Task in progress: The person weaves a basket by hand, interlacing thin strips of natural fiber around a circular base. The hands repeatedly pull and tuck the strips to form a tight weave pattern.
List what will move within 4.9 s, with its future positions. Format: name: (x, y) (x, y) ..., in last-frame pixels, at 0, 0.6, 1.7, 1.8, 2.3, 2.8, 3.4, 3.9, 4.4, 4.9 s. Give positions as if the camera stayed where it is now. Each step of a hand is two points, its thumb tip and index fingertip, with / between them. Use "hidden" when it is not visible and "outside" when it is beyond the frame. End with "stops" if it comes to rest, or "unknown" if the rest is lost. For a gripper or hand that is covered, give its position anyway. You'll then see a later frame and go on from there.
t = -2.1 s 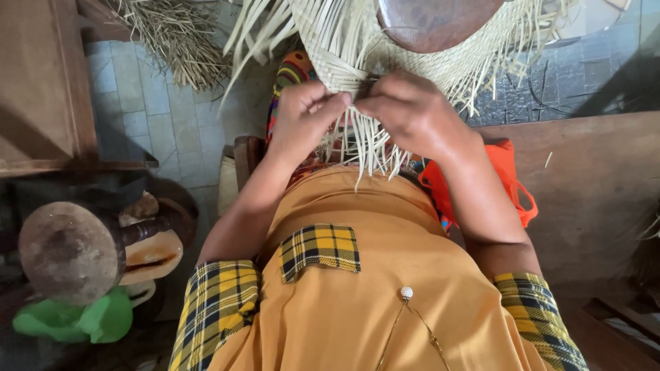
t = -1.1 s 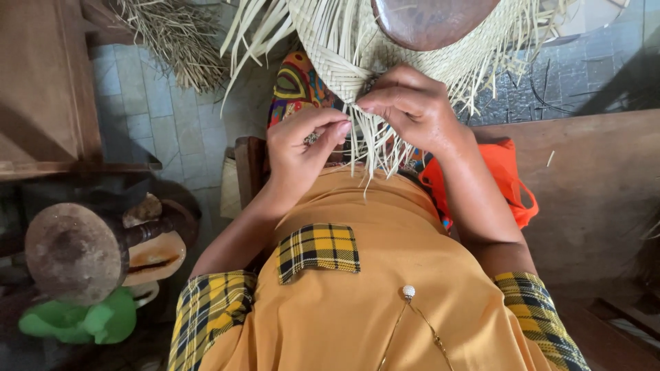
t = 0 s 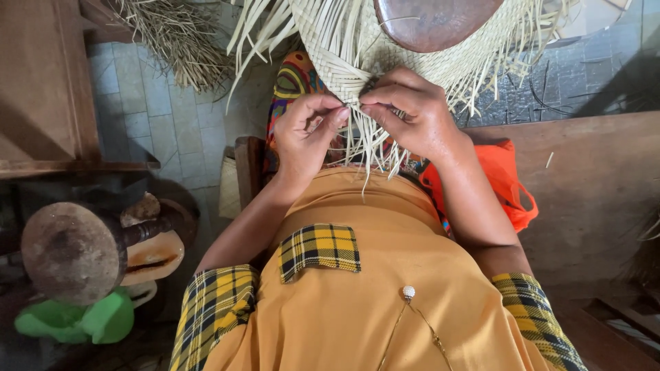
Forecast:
left hand: (345, 113)/(339, 107) (337, 94)/(339, 102) (342, 100)/(342, 104) (341, 99)/(340, 102) (339, 94)/(335, 102) (329, 90)/(334, 104) (322, 90)/(327, 107) (323, 87)/(334, 110) (343, 101)/(337, 110) (343, 100)/(330, 107)
right hand: (363, 107)/(361, 98) (383, 96)/(358, 98) (407, 108)/(408, 97) (398, 111)/(404, 99) (390, 95)/(394, 90) (392, 102)/(403, 96) (463, 93)/(470, 91) (394, 131)/(381, 118) (377, 101)/(366, 97) (375, 95)/(362, 92)

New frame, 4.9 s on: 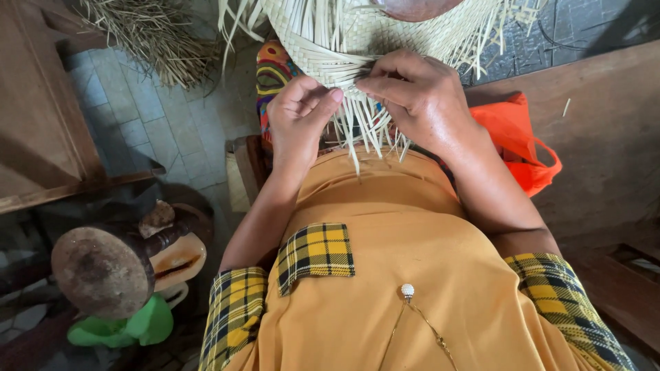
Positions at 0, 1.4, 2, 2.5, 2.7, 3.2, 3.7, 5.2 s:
woven straw basket: (371, 36) (362, 37) (360, 40) (364, 39) (362, 40) (371, 38) (373, 39) (369, 50)
left hand: (339, 93)/(326, 102) (339, 92)/(336, 97) (337, 88)/(333, 100) (333, 91)/(335, 95) (336, 88)/(333, 110) (353, 107)/(352, 103) (343, 158)/(350, 153) (338, 126)/(353, 120)
right hand: (373, 83)/(359, 82) (369, 81)/(360, 85) (351, 81)/(360, 85) (362, 92)/(360, 91) (365, 82)/(358, 87) (374, 88)/(368, 89) (386, 81)/(368, 90) (368, 93)/(364, 91)

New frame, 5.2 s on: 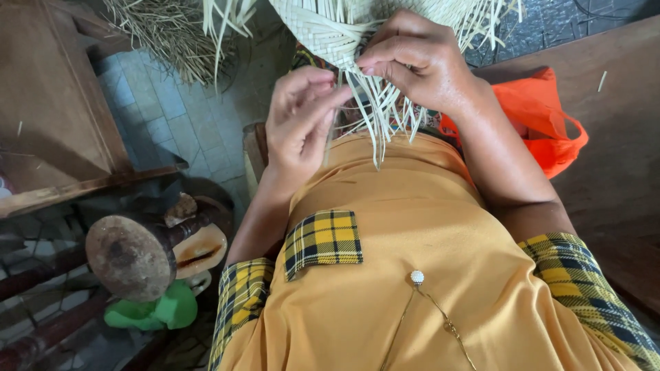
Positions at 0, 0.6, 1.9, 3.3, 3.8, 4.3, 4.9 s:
left hand: (333, 100)/(346, 90) (343, 115)/(346, 91) (337, 93)/(337, 86) (343, 75)/(336, 72) (330, 69)/(306, 52) (328, 58)/(324, 76) (335, 63)/(325, 82)
right hand: (365, 64)/(360, 61) (364, 63)/(360, 58) (362, 65)/(358, 61) (361, 59)/(358, 61) (362, 58)/(358, 56) (420, 41)/(374, 50) (373, 51)/(355, 55)

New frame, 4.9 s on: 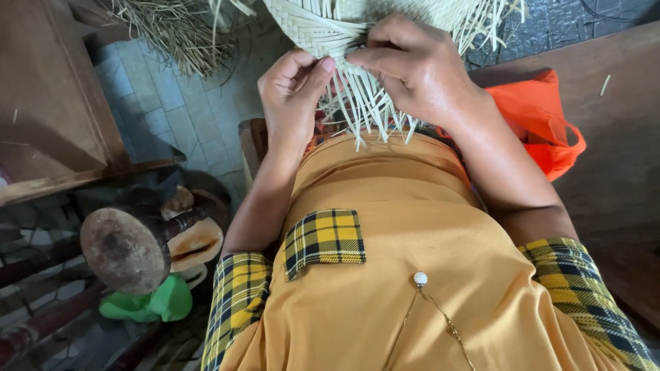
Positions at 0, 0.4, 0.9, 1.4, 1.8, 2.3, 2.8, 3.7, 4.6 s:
woven straw basket: (363, 16) (361, 11) (359, 8) (353, 7) (360, 6) (327, 10) outside outside (376, 4)
left hand: (330, 64)/(320, 82) (329, 64)/(321, 80) (329, 66)/(329, 76) (328, 64)/(337, 67) (326, 92)/(332, 84) (321, 123)/(320, 116) (312, 85)/(312, 82) (333, 78)/(332, 74) (337, 74)/(338, 76)
right hand: (370, 52)/(351, 55) (369, 50)/(349, 52) (355, 57)/(348, 53) (348, 67)/(351, 63) (350, 70)/(348, 67) (340, 68)/(339, 66) (340, 61)/(338, 65) (352, 65)/(354, 55) (360, 69)/(355, 59)

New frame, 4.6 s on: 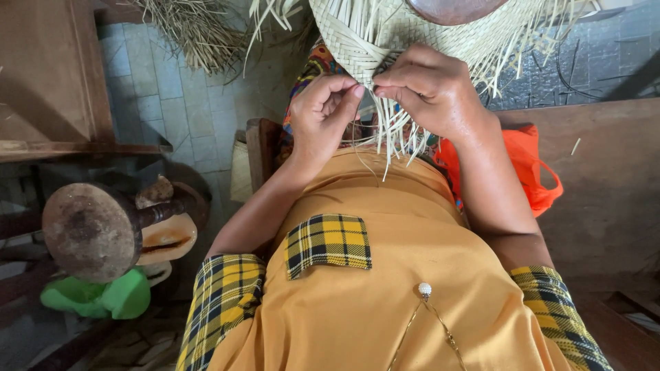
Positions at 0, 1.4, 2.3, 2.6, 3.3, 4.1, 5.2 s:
left hand: (358, 90)/(358, 92) (359, 93)/(361, 93) (344, 76)/(336, 70) (353, 74)/(345, 95) (356, 92)/(349, 75) (342, 72)/(344, 77) (361, 75)/(341, 89)
right hand: (378, 89)/(377, 79) (382, 90)/(379, 80) (382, 86)/(379, 81) (391, 76)/(375, 78) (433, 62)/(410, 59) (429, 71)/(408, 64) (458, 78)/(434, 90)

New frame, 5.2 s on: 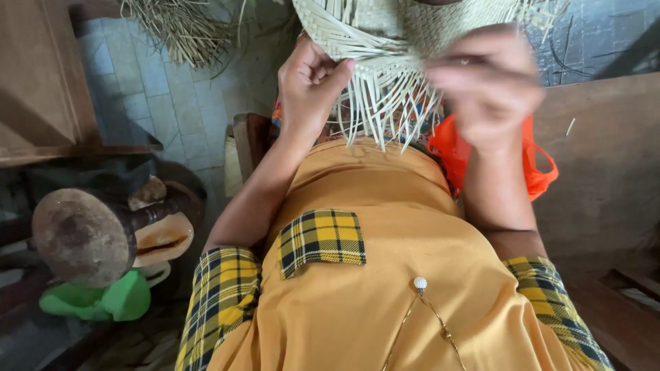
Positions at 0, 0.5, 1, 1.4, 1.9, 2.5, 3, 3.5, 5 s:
left hand: (349, 63)/(328, 79) (354, 66)/(347, 65) (354, 65)/(341, 72) (351, 65)/(351, 61) (355, 71)/(354, 66) (356, 86)/(361, 83) (356, 105)/(357, 103) (352, 85)/(349, 89) (355, 90)/(361, 87)
right hand: (451, 62)/(426, 76) (392, 60)/(370, 62) (387, 58)/(370, 62) (383, 61)/(370, 67) (380, 67)/(374, 68) (379, 65)/(374, 70) (377, 71)/(371, 70) stops

